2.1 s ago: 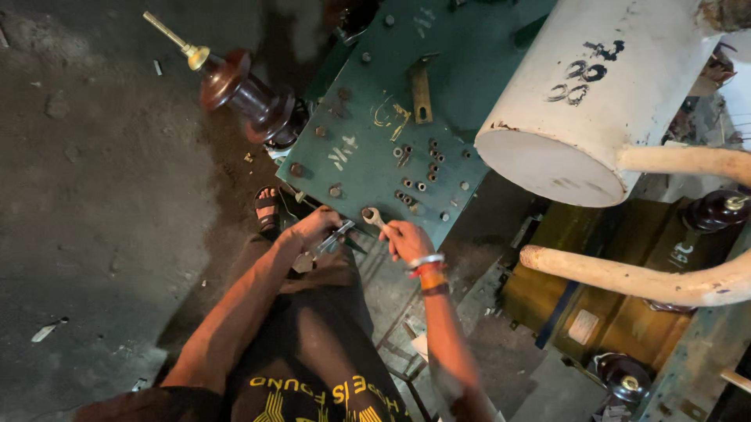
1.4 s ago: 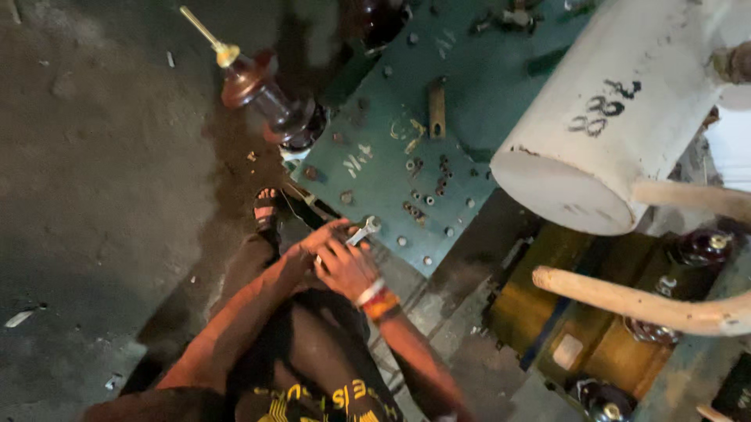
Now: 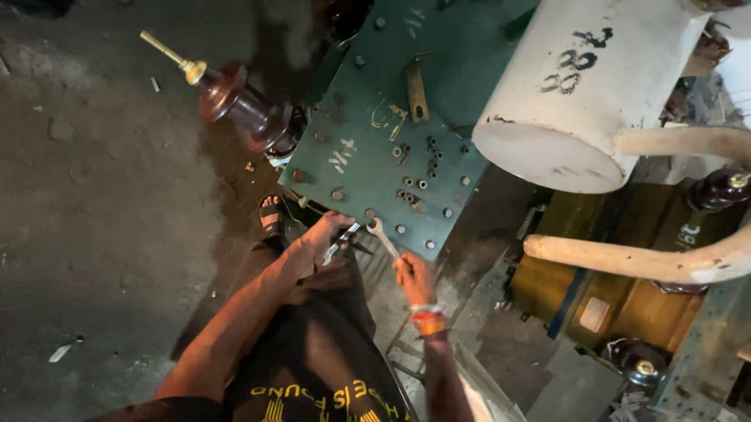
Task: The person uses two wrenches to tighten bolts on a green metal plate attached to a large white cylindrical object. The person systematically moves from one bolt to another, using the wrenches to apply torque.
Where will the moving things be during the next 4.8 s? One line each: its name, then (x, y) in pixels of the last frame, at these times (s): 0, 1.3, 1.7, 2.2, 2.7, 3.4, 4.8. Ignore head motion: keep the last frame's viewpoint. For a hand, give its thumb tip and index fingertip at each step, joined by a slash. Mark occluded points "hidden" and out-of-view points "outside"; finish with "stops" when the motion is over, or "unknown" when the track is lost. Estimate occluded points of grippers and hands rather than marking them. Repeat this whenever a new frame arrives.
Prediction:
silver combination wrench: (388, 245) (383, 233) (359, 248) (379, 242) (346, 244) (362, 249) (375, 246)
left hand: (352, 218)/(357, 221) (343, 203)/(357, 208) (339, 207)/(347, 208) (340, 208)/(346, 203) (334, 212)/(340, 218) (335, 216)/(343, 209) (337, 215)/(345, 218)
right hand: (401, 261)/(397, 270) (390, 243)/(388, 259) (352, 261)/(340, 274) (388, 249)/(389, 269) (351, 266)/(338, 283) (363, 258)/(361, 271) (379, 254)/(376, 272)

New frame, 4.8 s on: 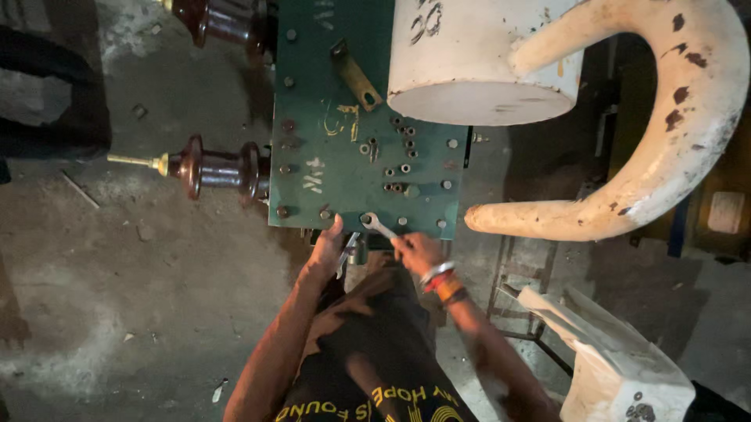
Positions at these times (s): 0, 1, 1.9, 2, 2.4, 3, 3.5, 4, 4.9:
silver combination wrench: (388, 233) (386, 235) (401, 256) (403, 251) (407, 221) (370, 182) (362, 185) (364, 201) (371, 207)
steel wrench: (347, 251) (338, 255) (357, 233) (362, 227) (341, 228) (347, 232) (360, 233) stops
left hand: (339, 217)/(354, 215) (345, 208)/(353, 211) (362, 219)/(363, 202) (362, 219)/(365, 200) (344, 222)/(344, 200) (344, 225)/(335, 202) (357, 219)/(351, 201) (353, 218)/(351, 202) (349, 212)/(352, 203)
right hand: (393, 241)/(400, 258) (385, 243)/(394, 262) (410, 269)/(409, 267) (417, 265)/(415, 263) (428, 232)/(425, 231) (386, 175)/(384, 173) (371, 173)/(374, 169) (374, 199)/(385, 188) (382, 213)/(378, 196)

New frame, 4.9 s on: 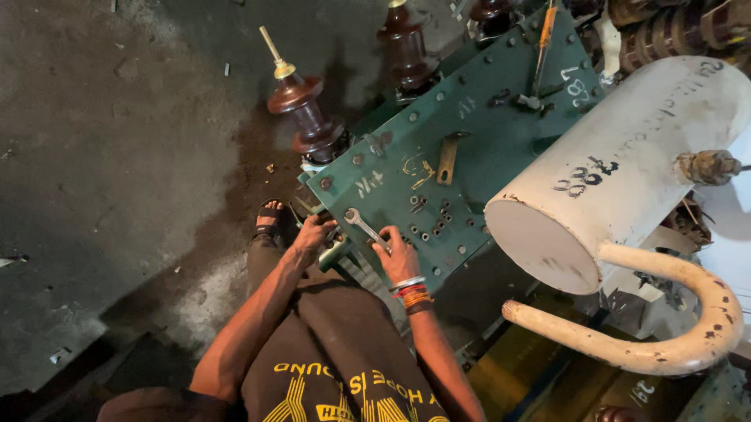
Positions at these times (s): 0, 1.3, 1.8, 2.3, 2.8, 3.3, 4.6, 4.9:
silver combination wrench: (371, 232) (369, 252) (369, 231) (366, 226) (385, 234) (370, 220) (344, 249) (355, 240)
steel wrench: (326, 238) (338, 241) (335, 247) (336, 249) hidden hidden hidden hidden
left hand: (337, 221)/(342, 217) (342, 226)/(348, 218) (344, 228)/(350, 220) (346, 231)/(352, 225) (345, 229)/(352, 221) (344, 228)/(351, 219) (349, 235)/(354, 218) (348, 237)/(353, 227)
right hand: (374, 243)/(383, 230) (370, 275)/(378, 244) (364, 238)/(367, 222) (346, 224)/(356, 220) (383, 248)/(388, 238) (372, 221)/(371, 216) (336, 288)/(321, 274) (288, 209)/(298, 207)

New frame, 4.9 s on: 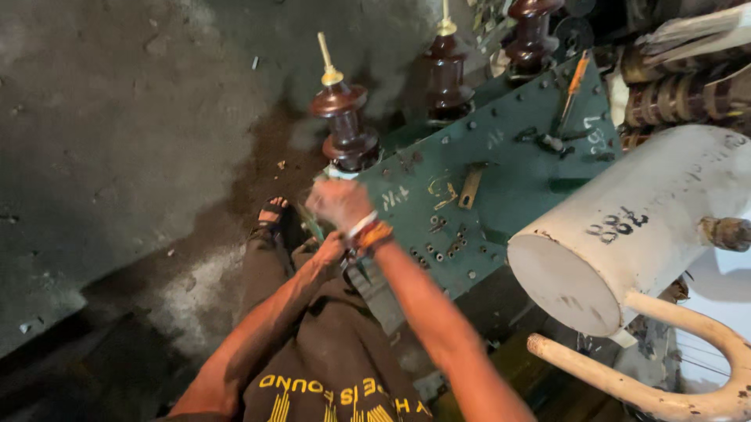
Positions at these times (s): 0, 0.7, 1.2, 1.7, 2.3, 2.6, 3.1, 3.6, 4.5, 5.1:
silver combination wrench: (371, 241) (398, 224) (390, 232) (358, 233) (380, 184) (396, 204) (383, 226) (353, 205) (403, 195) (383, 176)
steel wrench: hidden (341, 239) (339, 229) (338, 228) (337, 228) (337, 227) (342, 222) (340, 224) stops
left hand: (356, 237)/(362, 228) (355, 224)/(359, 222) (352, 218)/(361, 213) (353, 217)/(359, 211) (349, 217)/(354, 214) (350, 213)/(359, 205) (353, 210)/(363, 200) (335, 201)/(341, 200) (348, 214)/(355, 210) (350, 214)/(356, 211)
right hand: (314, 196)/(324, 196) (424, 211)/(429, 222) (405, 239)/(406, 255) (339, 261)/(343, 247) (393, 133)/(400, 125) (423, 179)/(427, 177) (388, 229)/(390, 243) (341, 196)/(329, 192) (384, 206)/(373, 198) (360, 202)/(363, 202)

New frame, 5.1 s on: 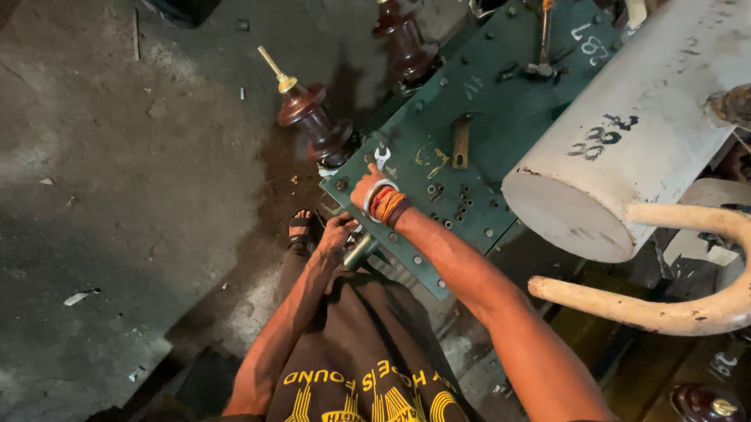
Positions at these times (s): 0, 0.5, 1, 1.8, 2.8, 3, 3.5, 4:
silver combination wrench: (377, 171) (387, 203) (358, 225) (382, 133) (466, 246) (485, 245) (425, 204) (398, 184)
left hand: (358, 219)/(364, 214) (359, 217)/(362, 208) (356, 217)/(359, 208) (358, 218)/(359, 209) (358, 208)/(366, 206) (359, 206)/(365, 199) (351, 208)/(355, 196) (366, 223)/(370, 216)
right hand: (364, 205)/(367, 203) (396, 209)/(393, 188) (338, 263)/(344, 256) (371, 123)/(388, 129) (471, 258)/(474, 257) (485, 264)/(479, 257) (422, 201)/(413, 202) (377, 206)/(380, 201)

